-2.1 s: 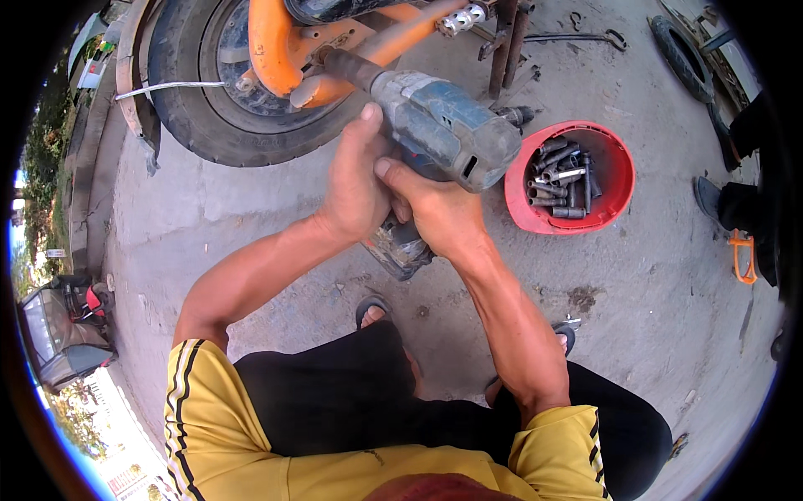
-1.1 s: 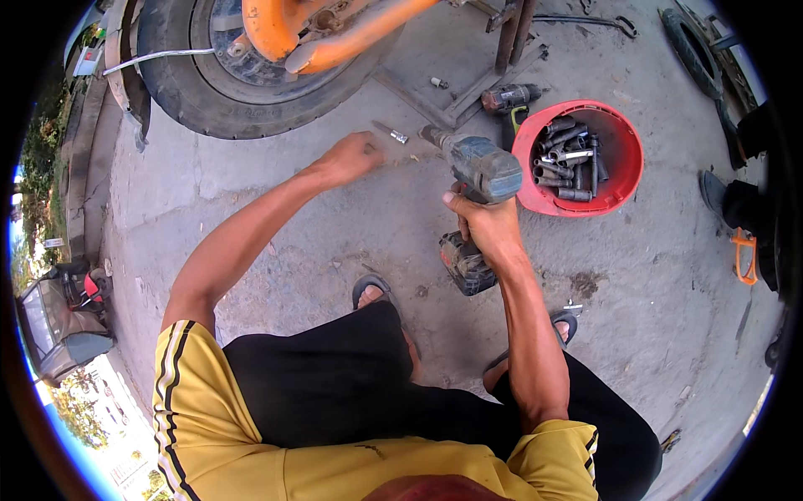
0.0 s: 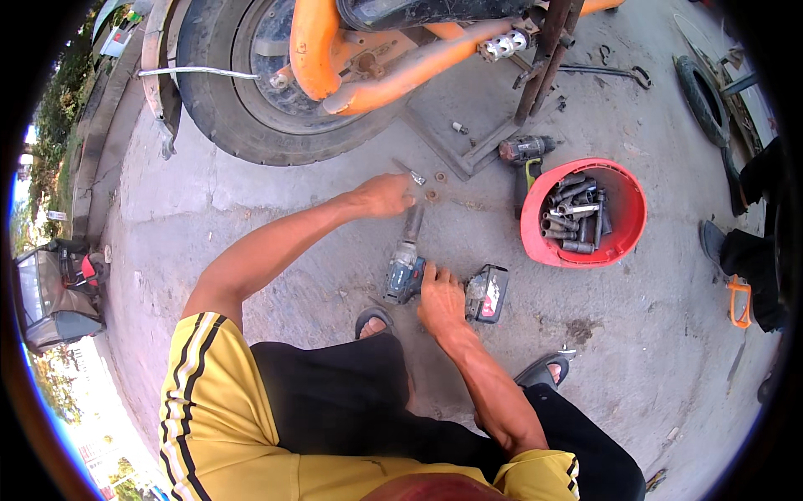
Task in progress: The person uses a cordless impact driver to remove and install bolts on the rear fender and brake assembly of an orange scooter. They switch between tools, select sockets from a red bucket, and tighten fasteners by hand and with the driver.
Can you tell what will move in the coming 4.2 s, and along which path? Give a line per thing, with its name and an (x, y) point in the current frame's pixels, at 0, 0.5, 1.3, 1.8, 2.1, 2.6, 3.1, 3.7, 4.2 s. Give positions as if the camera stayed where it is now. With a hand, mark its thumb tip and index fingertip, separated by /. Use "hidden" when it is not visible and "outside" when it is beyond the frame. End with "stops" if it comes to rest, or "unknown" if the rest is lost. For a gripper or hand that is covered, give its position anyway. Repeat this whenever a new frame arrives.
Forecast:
left hand: (409, 201)/(401, 187) (386, 178)/(361, 116) (388, 142)/(362, 96) (375, 141)/(358, 86) (382, 141)/(360, 90) (375, 142)/(359, 87) (372, 145)/(359, 89) (376, 141)/(355, 81) (372, 137)/(359, 88)
right hand: (427, 299)/(434, 264) (425, 157)/(429, 127) (387, 81)/(390, 53) (374, 81)/(379, 53) (390, 84)/(398, 60) (389, 81)/(394, 57) (381, 84)/(397, 57) (369, 80)/(384, 56) (375, 82)/(394, 54)

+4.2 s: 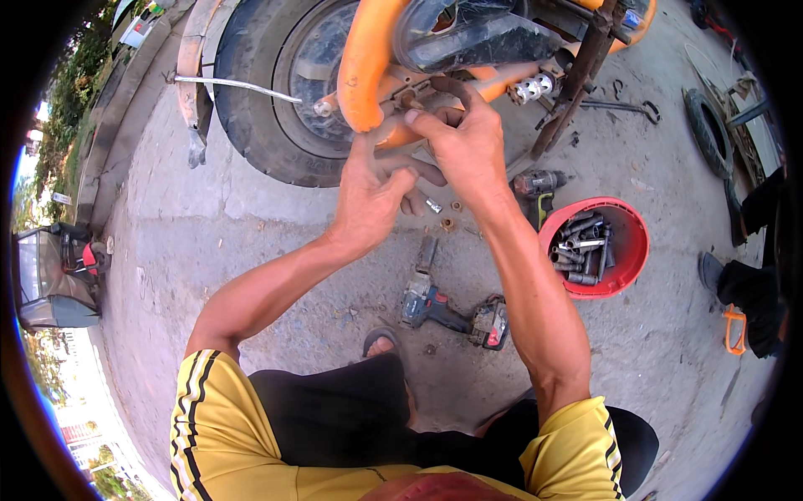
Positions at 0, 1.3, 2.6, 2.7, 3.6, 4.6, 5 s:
left hand: (407, 169)/(396, 118) (405, 169)/(391, 111) (408, 167)/(400, 146) (420, 166)/(408, 147) (437, 184)/(430, 157) (421, 170)/(412, 147) (411, 169)/(409, 153)
right hand: (414, 116)/(432, 88) (430, 101)/(429, 93) (418, 104)/(414, 92) (416, 104)/(412, 91) (421, 106)/(411, 93) (418, 97)/(411, 89) (418, 95)/(416, 85)

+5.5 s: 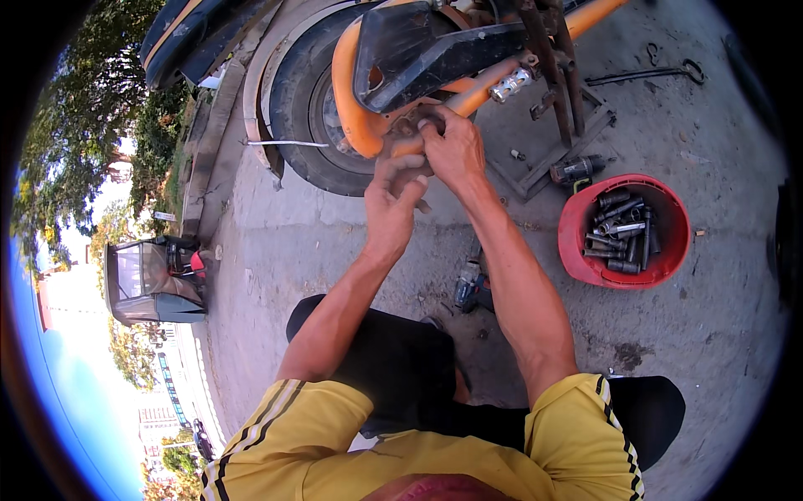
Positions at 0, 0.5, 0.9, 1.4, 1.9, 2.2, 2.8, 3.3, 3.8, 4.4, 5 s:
left hand: (423, 179)/(421, 161) (422, 175)/(421, 162) (415, 171)/(414, 157) (415, 169)/(412, 157) (417, 161)/(414, 149) (416, 170)/(412, 148) (395, 146)/(383, 115) (396, 134)/(379, 113) (404, 140)/(385, 116) (419, 181)/(392, 144) (423, 172)/(396, 133)

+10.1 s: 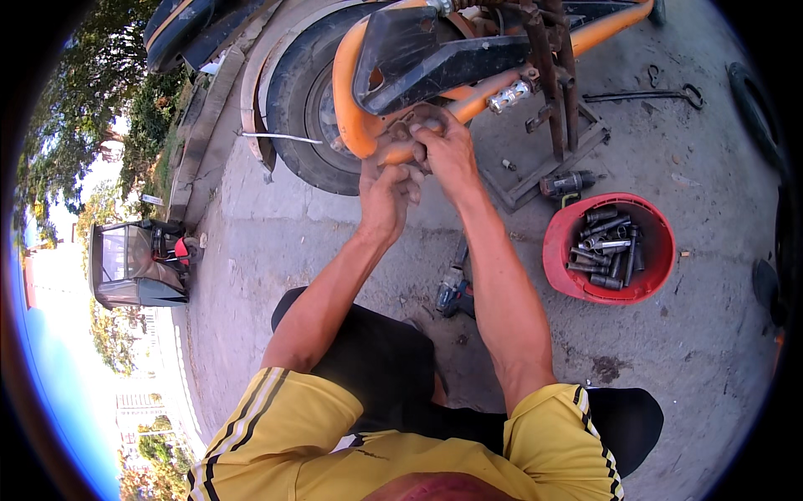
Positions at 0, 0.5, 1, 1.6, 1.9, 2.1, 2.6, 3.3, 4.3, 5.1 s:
left hand: (403, 171)/(394, 136) (405, 174)/(394, 137) (402, 173)/(392, 137) (403, 171)/(394, 134) (402, 169)/(396, 136) (402, 171)/(397, 137) (405, 168)/(395, 135) (405, 170)/(398, 136) (408, 152)/(406, 137) (404, 142)/(409, 144)

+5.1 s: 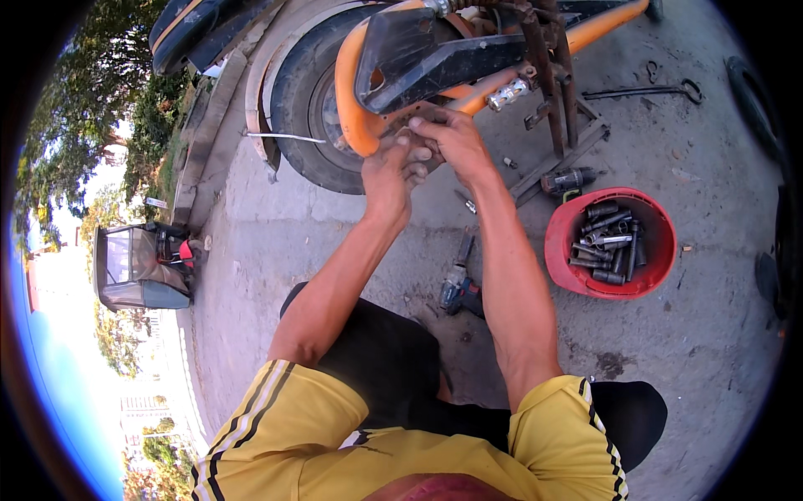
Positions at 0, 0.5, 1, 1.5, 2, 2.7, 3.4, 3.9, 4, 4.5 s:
blue-grey cordless impact driver: (460, 293) (460, 293) (470, 295) (457, 298) (462, 290) (394, 236) (433, 245) (427, 242) (424, 240) (405, 233)
small rusty axle adjuster bracket: (412, 140) (466, 197) hidden hidden hidden hidden hidden hidden hidden hidden
left hand: (406, 141)/(411, 142) (467, 192)/(467, 200) (494, 217)/(489, 213) (435, 307)/(438, 279) (385, 275)/(389, 252) (328, 282)/(318, 266) (336, 293)/(326, 275) (339, 295)/(329, 277) (339, 291)/(327, 275) (338, 290)/(325, 269)
right hand: (417, 122)/(409, 123) (472, 181)/(470, 190) (449, 266)/(470, 247) (454, 299)/(466, 268) (461, 300)/(471, 267) (422, 255)/(428, 215) (440, 268)/(447, 223) (438, 268)/(445, 223) (440, 266)/(442, 223) (422, 257)/(436, 215)

